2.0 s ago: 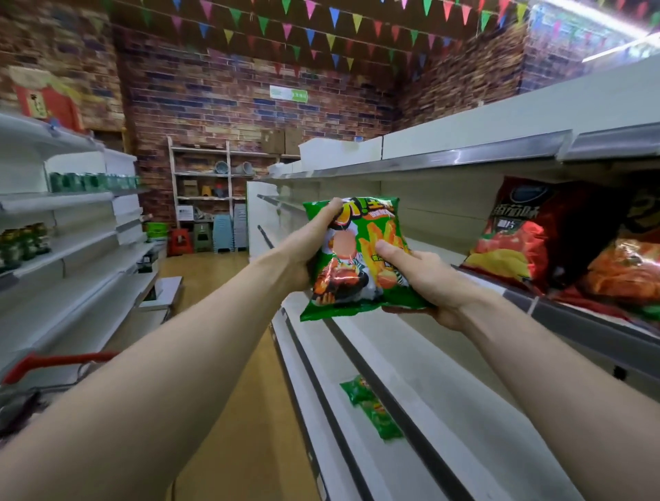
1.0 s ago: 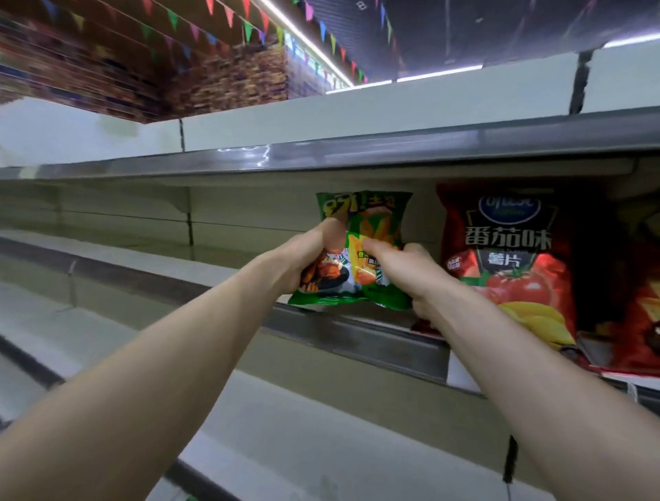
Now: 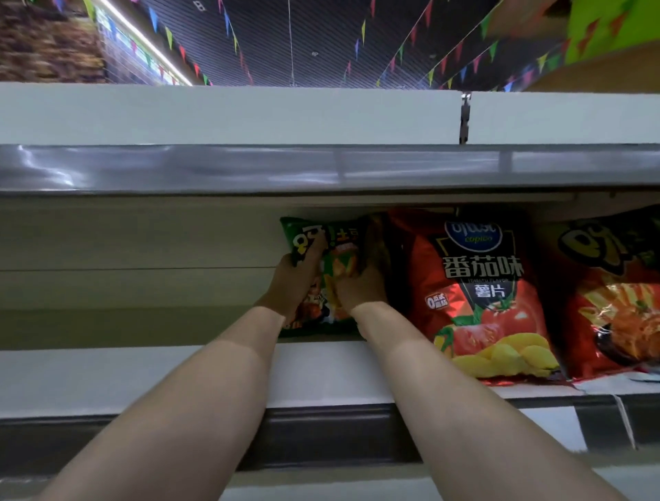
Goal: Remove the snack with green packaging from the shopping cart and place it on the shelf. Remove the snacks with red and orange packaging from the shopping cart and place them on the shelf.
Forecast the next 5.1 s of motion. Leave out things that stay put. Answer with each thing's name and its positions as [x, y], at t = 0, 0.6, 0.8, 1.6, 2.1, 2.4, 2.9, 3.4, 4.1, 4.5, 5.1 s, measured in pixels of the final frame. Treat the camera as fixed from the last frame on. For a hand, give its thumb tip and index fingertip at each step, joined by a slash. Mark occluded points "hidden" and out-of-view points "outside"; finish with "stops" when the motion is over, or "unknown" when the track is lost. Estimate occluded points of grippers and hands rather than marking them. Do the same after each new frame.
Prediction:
green potato snack bag: [328, 275] [328, 264] [327, 266] [324, 254] [332, 251] [344, 253] [357, 262] stops
left hand: [326, 237]/[323, 254] [314, 232]/[284, 232] [310, 237]/[292, 231] [319, 256]/[317, 233] [322, 263]/[315, 233] [300, 270]/[290, 230] [142, 315]/[124, 286] unknown
right hand: [333, 271]/[363, 253] [321, 276]/[362, 234] [326, 281]/[356, 232] [319, 284]/[322, 256] [316, 281]/[321, 252] [309, 280]/[312, 256] [210, 324]/[192, 308] unknown

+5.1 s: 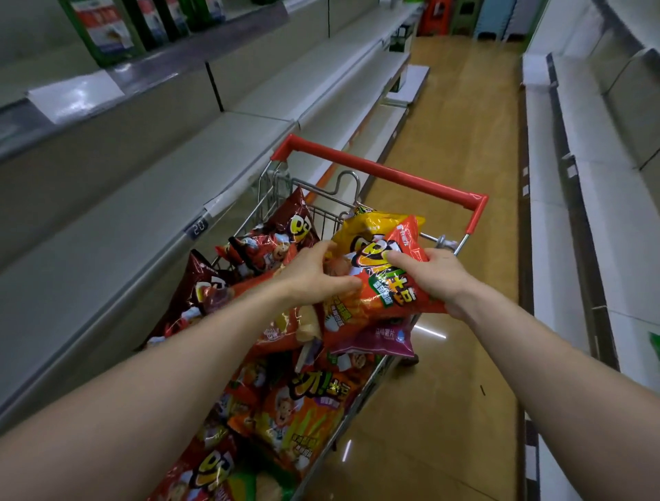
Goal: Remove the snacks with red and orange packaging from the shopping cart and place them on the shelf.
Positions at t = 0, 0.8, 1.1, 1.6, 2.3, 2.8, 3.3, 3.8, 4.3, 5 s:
orange-red potato stick bag: [377, 282] [244, 198] [231, 236] [178, 252] [149, 4] hidden hidden hidden hidden hidden
red Lay's chip bag: [284, 320] [284, 320] [284, 320] [244, 350] [455, 173] hidden hidden hidden hidden hidden
left hand: [365, 282]/[340, 243] [269, 202]/[253, 202] [251, 224]/[223, 223] [206, 243]/[182, 239] [249, 25]/[219, 31] unknown
right hand: [384, 254]/[392, 262] [341, 213]/[356, 182] [244, 367]/[274, 279] [251, 318]/[267, 303] [494, 122]/[532, 125] unknown

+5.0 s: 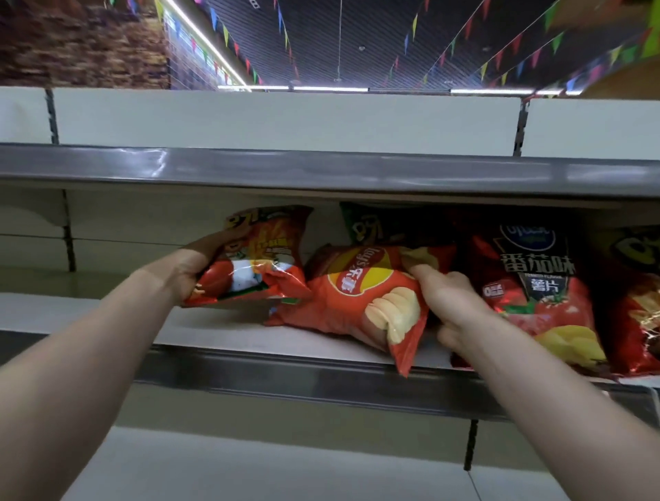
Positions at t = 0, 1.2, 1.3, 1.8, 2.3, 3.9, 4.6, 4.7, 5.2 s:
orange-red potato stick bag: [253, 258] [355, 286] [359, 298] [365, 279] [348, 270] [396, 268] [394, 266] [389, 265] [375, 262]
red Lay's chip bag: [363, 292] [247, 289] [247, 289] [247, 289] [247, 289] [247, 289] [247, 289] [247, 289] [234, 291]
left hand: [264, 233]/[272, 252] [278, 226]/[296, 254] [275, 232]/[293, 262] [332, 273]/[335, 275] [307, 264]/[311, 271] [385, 242]/[341, 230] [367, 245]/[356, 245] [360, 239]/[346, 234] [234, 273]/[210, 280]
right hand: [403, 264]/[411, 275] [390, 280]/[378, 289] [391, 279]/[382, 292] [361, 269]/[371, 288] [425, 256]/[432, 274] [407, 252]/[429, 242] [383, 288]/[381, 261] [382, 285]/[379, 258] [255, 292]/[270, 288]

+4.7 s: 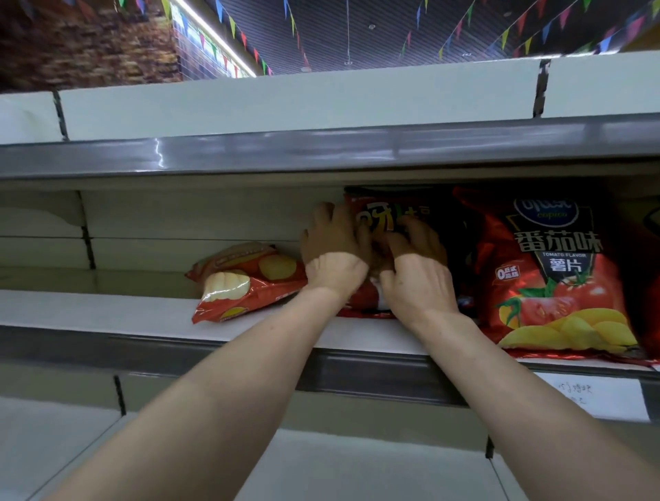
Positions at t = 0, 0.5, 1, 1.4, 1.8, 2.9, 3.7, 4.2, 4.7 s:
orange-red potato stick bag: [384, 248] [366, 242] stops
red Lay's chip bag: [247, 280] [236, 282] [224, 282] [207, 261] [213, 267] [293, 252] [278, 261] [266, 269] [307, 279]
left hand: [362, 223]/[349, 219] [238, 264]/[216, 273] [238, 248]/[234, 274] [202, 262]/[198, 251] [195, 224]/[216, 254] [196, 201]/[267, 256] unknown
right hand: [387, 270]/[383, 243] [256, 282]/[273, 278] [248, 284]/[261, 267] [248, 234]/[287, 258] [237, 250]/[255, 272] [330, 230]/[338, 255] unknown

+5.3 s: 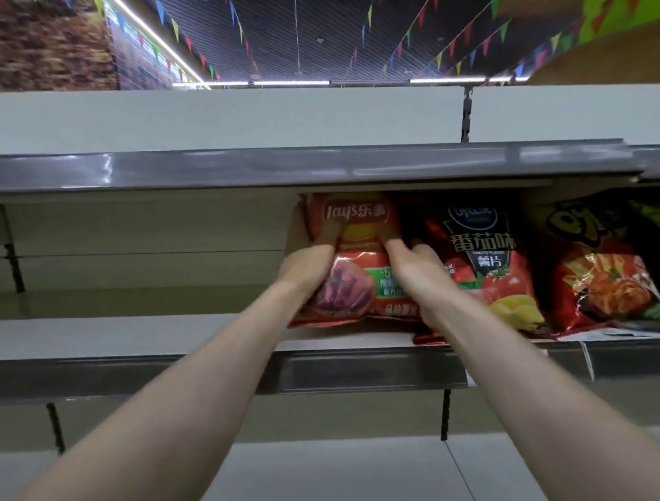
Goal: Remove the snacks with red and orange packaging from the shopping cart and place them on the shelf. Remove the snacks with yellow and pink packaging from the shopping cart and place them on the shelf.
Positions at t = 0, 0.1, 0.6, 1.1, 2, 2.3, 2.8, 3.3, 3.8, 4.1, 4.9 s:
red Lay's chip bag: [356, 258] [354, 264] [356, 266] [355, 260] [339, 261] stops
left hand: [348, 215]/[310, 198] [346, 235]/[310, 220] [342, 241]/[321, 253] [348, 257]/[336, 258] [185, 340]/[169, 313] outside unknown
right hand: [383, 231]/[386, 250] [379, 245]/[388, 259] [374, 249]/[407, 230] [366, 275]/[367, 254] [242, 355]/[222, 339] outside unknown

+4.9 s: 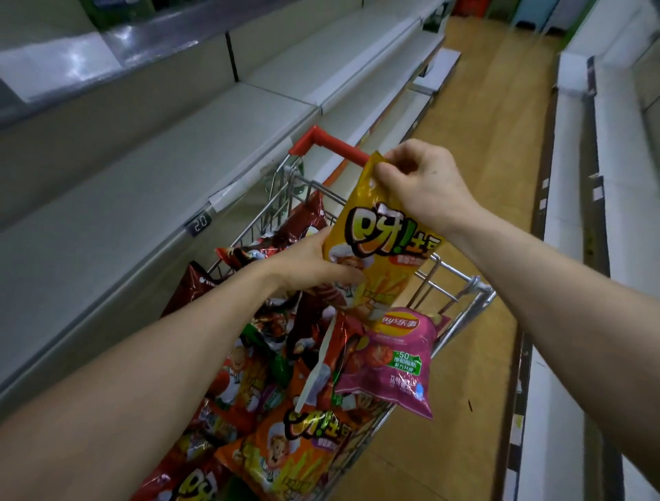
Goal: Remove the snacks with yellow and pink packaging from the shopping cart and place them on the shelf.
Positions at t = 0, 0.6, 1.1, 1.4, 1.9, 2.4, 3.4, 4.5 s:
yellow potato stick bag: [376, 243] [351, 261] [336, 287] [338, 289] [339, 253] [597, 79] hidden hidden
pink Lay's chip bag: [392, 358] [392, 358] [392, 359] [389, 355] [414, 317] outside hidden hidden
left hand: [359, 280]/[364, 250] [361, 240]/[346, 256] [352, 285]/[349, 296] [344, 286]/[354, 303] [362, 269]/[369, 269] outside unknown
right hand: [376, 159]/[379, 161] [398, 219]/[393, 255] [395, 337]/[420, 346] [380, 328]/[398, 338] [402, 299]/[408, 296] outside unknown

